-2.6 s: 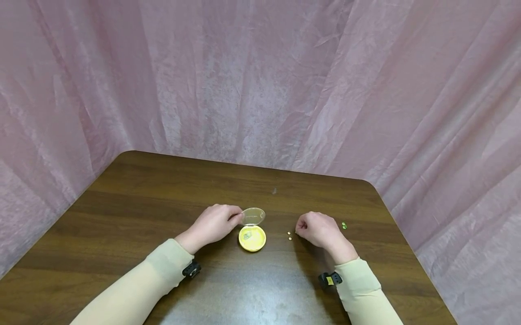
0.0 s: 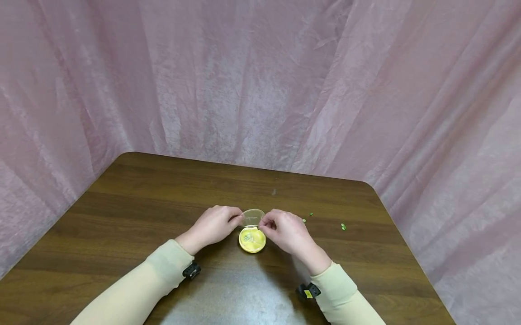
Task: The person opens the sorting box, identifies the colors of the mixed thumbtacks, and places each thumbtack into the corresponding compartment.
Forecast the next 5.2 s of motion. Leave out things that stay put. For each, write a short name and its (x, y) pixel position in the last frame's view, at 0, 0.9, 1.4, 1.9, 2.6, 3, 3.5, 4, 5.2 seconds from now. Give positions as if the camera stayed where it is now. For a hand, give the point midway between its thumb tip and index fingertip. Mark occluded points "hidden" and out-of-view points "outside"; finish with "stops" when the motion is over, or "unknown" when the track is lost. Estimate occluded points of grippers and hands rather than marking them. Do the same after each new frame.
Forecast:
black-headed brass thumbtack: (259, 227) (257, 239) stops
right hand: (261, 229) (261, 233) (288, 223) (304, 226) (304, 229) (305, 228) (307, 227) (300, 227) (301, 222)

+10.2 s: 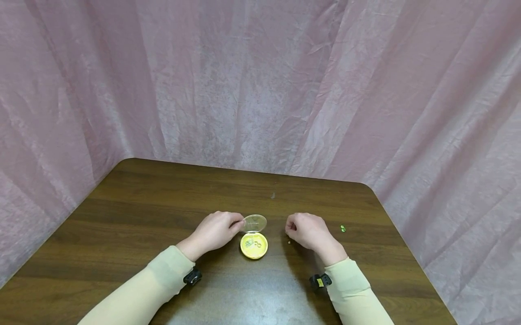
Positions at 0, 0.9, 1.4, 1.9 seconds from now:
black-headed brass thumbtack: (287, 233) (274, 215) (279, 210) (283, 209)
right hand: (286, 231) (274, 217) (278, 214) (280, 213)

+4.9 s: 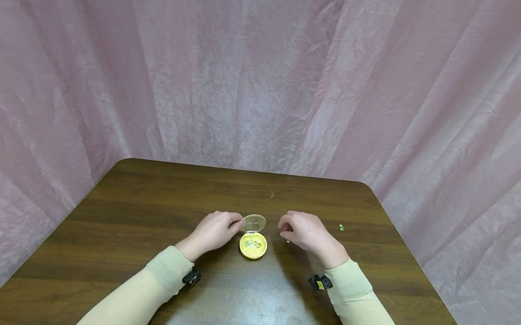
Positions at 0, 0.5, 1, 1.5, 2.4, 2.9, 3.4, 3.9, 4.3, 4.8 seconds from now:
black-headed brass thumbtack: (287, 242) (287, 242) (287, 242) (287, 240) hidden hidden (279, 214) (284, 207) (287, 206) (276, 216)
right hand: (279, 231) (288, 240) (289, 241) (289, 240) (289, 239) (286, 234) (276, 214) (283, 210) (286, 209) (275, 217)

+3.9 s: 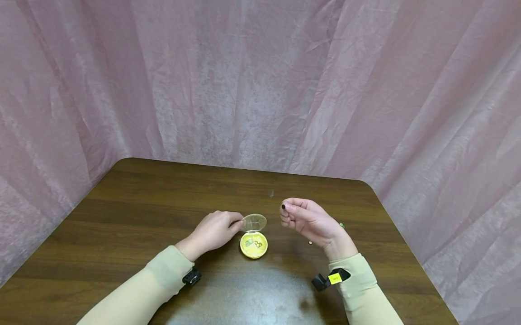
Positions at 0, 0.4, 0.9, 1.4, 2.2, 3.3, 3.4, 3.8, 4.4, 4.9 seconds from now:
black-headed brass thumbtack: (283, 207) (286, 206) (275, 216) (261, 240) (260, 242) hidden hidden hidden hidden hidden
right hand: (282, 210) (285, 209) (275, 217) (262, 238) unknown

